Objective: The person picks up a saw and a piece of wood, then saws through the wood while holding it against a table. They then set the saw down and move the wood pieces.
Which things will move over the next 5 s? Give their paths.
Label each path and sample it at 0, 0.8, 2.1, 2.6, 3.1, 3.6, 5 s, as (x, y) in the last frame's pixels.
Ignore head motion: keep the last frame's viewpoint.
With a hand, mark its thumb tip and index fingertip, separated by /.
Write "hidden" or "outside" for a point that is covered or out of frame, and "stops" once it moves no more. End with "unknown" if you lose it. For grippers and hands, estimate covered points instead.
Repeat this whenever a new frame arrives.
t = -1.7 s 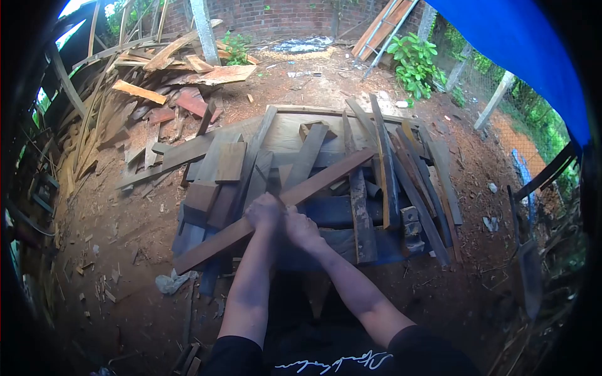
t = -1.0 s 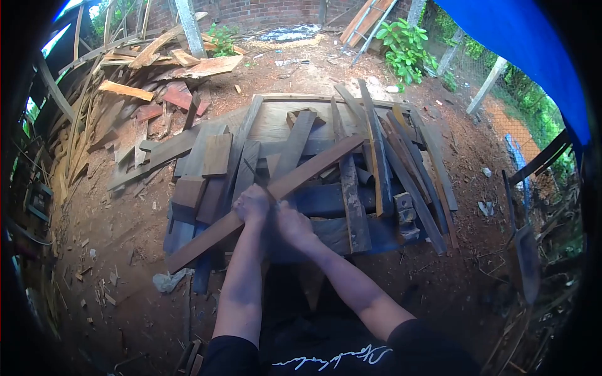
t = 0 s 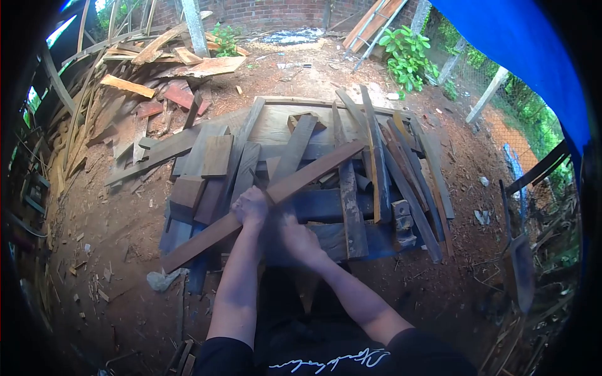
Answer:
narrow-bladed hand saw: (271, 200) (272, 200) (287, 223) (281, 207) (274, 201) (273, 199) (299, 231)
right hand: (285, 227)/(291, 225) (285, 227)/(291, 225) (305, 252)/(310, 250) (295, 238)/(301, 237) (291, 230)/(296, 228) (287, 222)/(291, 221) (320, 261)/(325, 260)

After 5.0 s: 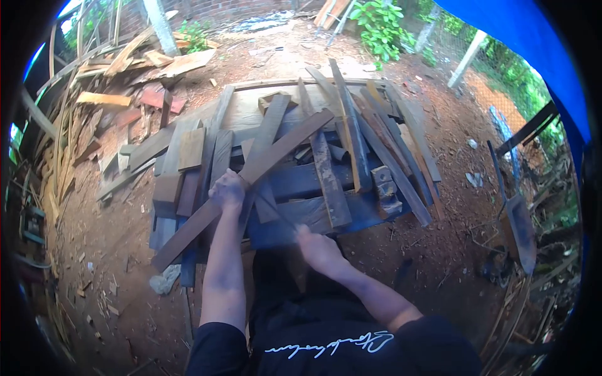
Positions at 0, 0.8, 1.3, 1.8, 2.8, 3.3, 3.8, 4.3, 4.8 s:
narrow-bladed hand saw: (276, 209) (246, 182) (242, 178) (244, 180) (243, 177) (240, 178) (251, 188) (254, 193) (242, 178)
right hand: (300, 236)/(306, 236) (266, 205)/(269, 203) (259, 199)/(264, 197) (263, 206)/(267, 203) (261, 205)/(268, 205) (258, 201)/(262, 199) (265, 211)/(270, 209) (267, 214)/(272, 211) (258, 202)/(263, 198)

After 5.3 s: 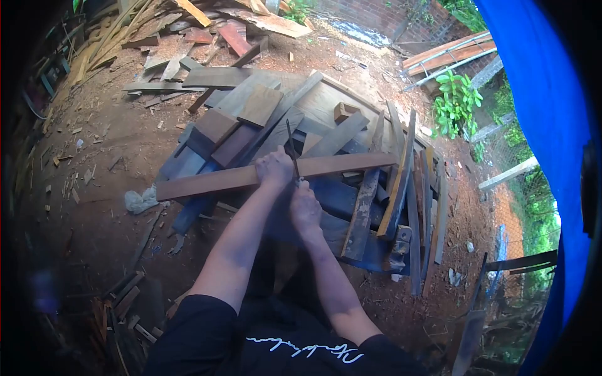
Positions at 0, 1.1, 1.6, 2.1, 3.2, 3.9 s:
narrow-bladed hand saw: (295, 161) (296, 168) (294, 160) (297, 173) (295, 160) (299, 178)
right hand: (298, 193)/(302, 191) (298, 200)/(303, 201) (297, 192)/(302, 192) (298, 202)/(304, 203) (297, 192)/(302, 192) (299, 204)/(304, 205)

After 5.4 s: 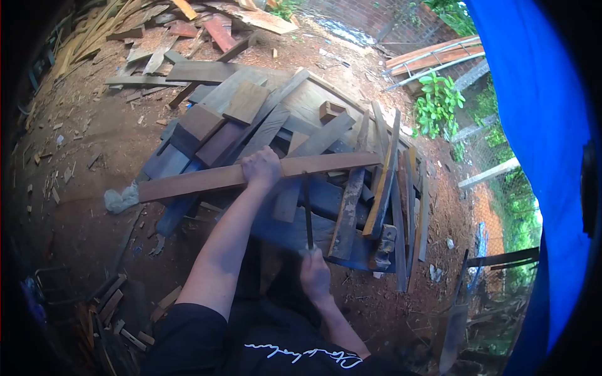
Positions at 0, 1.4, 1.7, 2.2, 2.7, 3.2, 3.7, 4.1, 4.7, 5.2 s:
long brown wooden plank: (264, 171) (269, 170) (270, 169) (281, 170) (282, 183) (272, 181) stops
narrow-bladed hand saw: (309, 221) (289, 192) (313, 256) (327, 263) (330, 258) (306, 204) (286, 188) (281, 175) (282, 176) (279, 166)
left hand: (272, 152)/(267, 157) (272, 151)/(265, 156) (279, 152)/(271, 155) (281, 190)/(280, 158) (278, 194)/(278, 180) (277, 169)/(275, 168) (269, 161)/(259, 168) stops
right hand: (305, 253)/(309, 253) (292, 220)/(297, 220) (313, 287)/(317, 288) (324, 294)/(326, 296) (326, 290)/(326, 291) (306, 241)/(309, 242) (287, 220)/(291, 222) (285, 208)/(287, 208) (287, 210)/(287, 206) (283, 198)/(285, 194)

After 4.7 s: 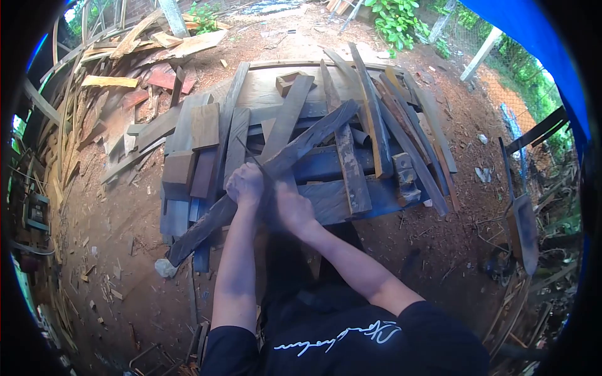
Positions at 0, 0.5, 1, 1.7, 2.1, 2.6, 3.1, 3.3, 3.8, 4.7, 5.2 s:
long brown wooden plank: (262, 177) (260, 174) (259, 177) (256, 179) (252, 183) (249, 185) (253, 175) (260, 168) (277, 165) (290, 162) (293, 162)
narrow-bladed hand saw: (263, 169) (257, 162) (266, 173) (259, 166) (263, 173) (270, 180) (338, 197) (350, 194) (347, 203) (317, 173) (307, 167)
left hand: (249, 162)/(249, 174) (249, 164)/(247, 171) (248, 163)/(246, 172) (246, 162)/(247, 171) (245, 164)/(248, 172) (247, 164)/(249, 171) (248, 159)/(247, 167) (251, 155)/(249, 161) (271, 147)/(270, 157) (286, 141)/(284, 153) (286, 142)/(283, 155)
right hand: (284, 196)/(284, 192) (276, 187)/(277, 182) (284, 200)/(286, 197) (280, 195)/(282, 192) (280, 198)/(284, 195) (285, 205)/(291, 202) (346, 234)/(351, 233) (356, 237)/(361, 237) (351, 234)/(353, 234) (329, 205)/(334, 206) (319, 197)/(325, 198)

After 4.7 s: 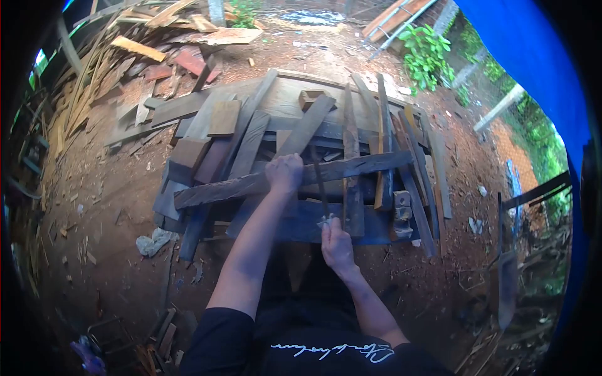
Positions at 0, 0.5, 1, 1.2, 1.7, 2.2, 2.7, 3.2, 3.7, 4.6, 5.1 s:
narrow-bladed hand saw: (322, 192) (313, 184) (308, 162) (312, 177) (309, 161) (310, 162) (313, 183) (313, 182) (307, 166) (307, 163) (310, 176)
right hand: (326, 224)/(330, 227) (318, 215)/(323, 217) (315, 194)/(317, 191) (318, 205)/(321, 203) (316, 193)/(318, 191) (317, 194)/(319, 193) (318, 210)/(321, 208) (317, 211)/(322, 210) (311, 195)/(318, 195) (310, 192)/(318, 192) (313, 206)/(321, 205)

